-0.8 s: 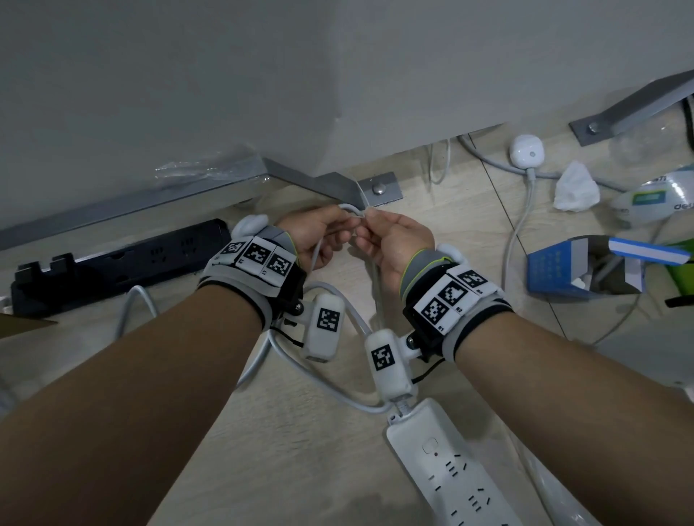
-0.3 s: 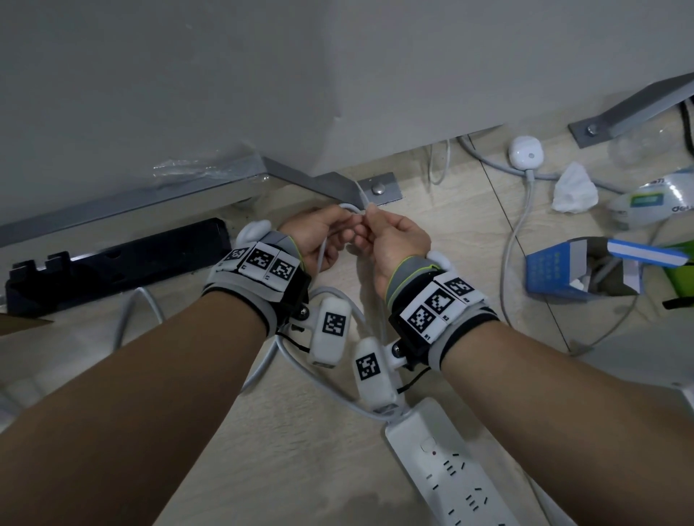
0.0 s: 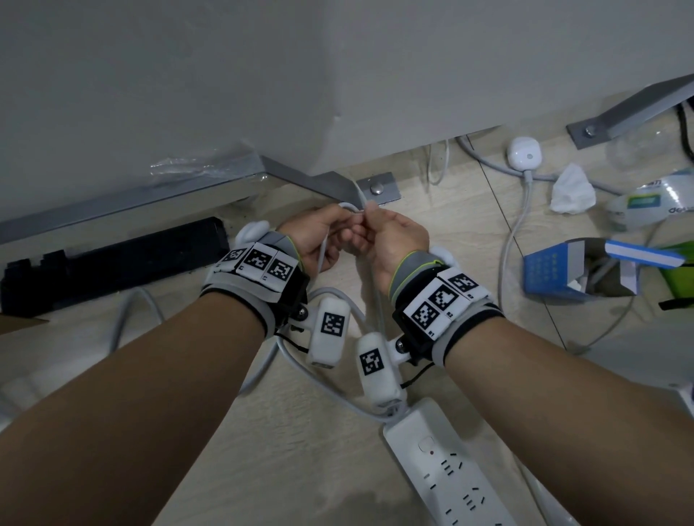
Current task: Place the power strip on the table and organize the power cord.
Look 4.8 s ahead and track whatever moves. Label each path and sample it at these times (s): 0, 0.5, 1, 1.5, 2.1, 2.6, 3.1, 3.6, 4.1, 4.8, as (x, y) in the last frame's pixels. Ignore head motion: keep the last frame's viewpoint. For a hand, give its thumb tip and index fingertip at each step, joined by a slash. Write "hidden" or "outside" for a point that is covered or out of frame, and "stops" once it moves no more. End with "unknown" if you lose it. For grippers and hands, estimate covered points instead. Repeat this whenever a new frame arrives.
white zip tie: (361, 197) (362, 201) (363, 201) (362, 200) (359, 202) (357, 203) (356, 197) (361, 194) (356, 196) (338, 203)
left hand: (350, 214)/(360, 219) (346, 214)/(356, 219) (345, 214)/(355, 216) (345, 214)/(356, 218) (345, 215)/(354, 217) (352, 209)/(349, 228) (324, 200)/(330, 201) (350, 201)/(344, 227) (338, 218)/(334, 234) (332, 204)/(332, 221)
right hand: (366, 206)/(361, 216) (366, 210)/(358, 219) (368, 208)/(360, 216) (365, 208)/(359, 215) (372, 204)/(364, 213) (350, 212)/(358, 223) (374, 205)/(378, 209) (375, 199)/(383, 211) (379, 212)/(386, 219) (338, 245)/(346, 253)

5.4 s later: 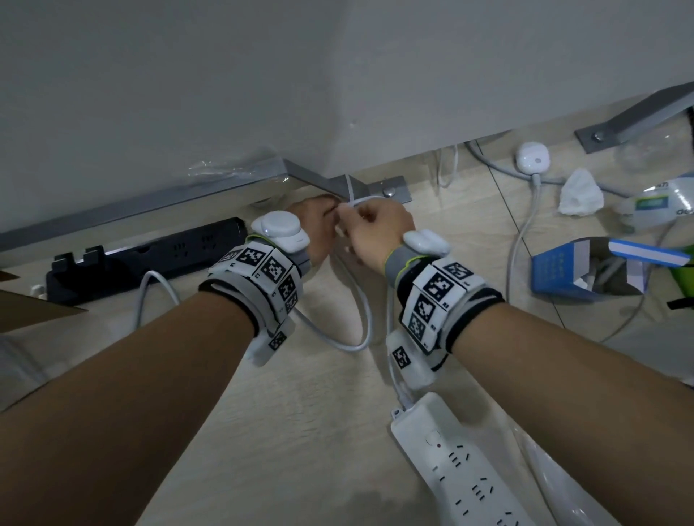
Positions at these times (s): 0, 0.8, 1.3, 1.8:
light gray power strip cord: (362, 200) (365, 202) (338, 211) (338, 211)
white zip tie: (351, 195) (352, 197) (354, 211) (354, 211)
left hand: (340, 212)/(341, 228) (349, 210)/(345, 221) (349, 340)/(338, 312) (317, 443)/(310, 403)
right hand: (339, 200)/(348, 228) (347, 220)/(342, 237) (349, 328)/(378, 314) (405, 447)/(424, 388)

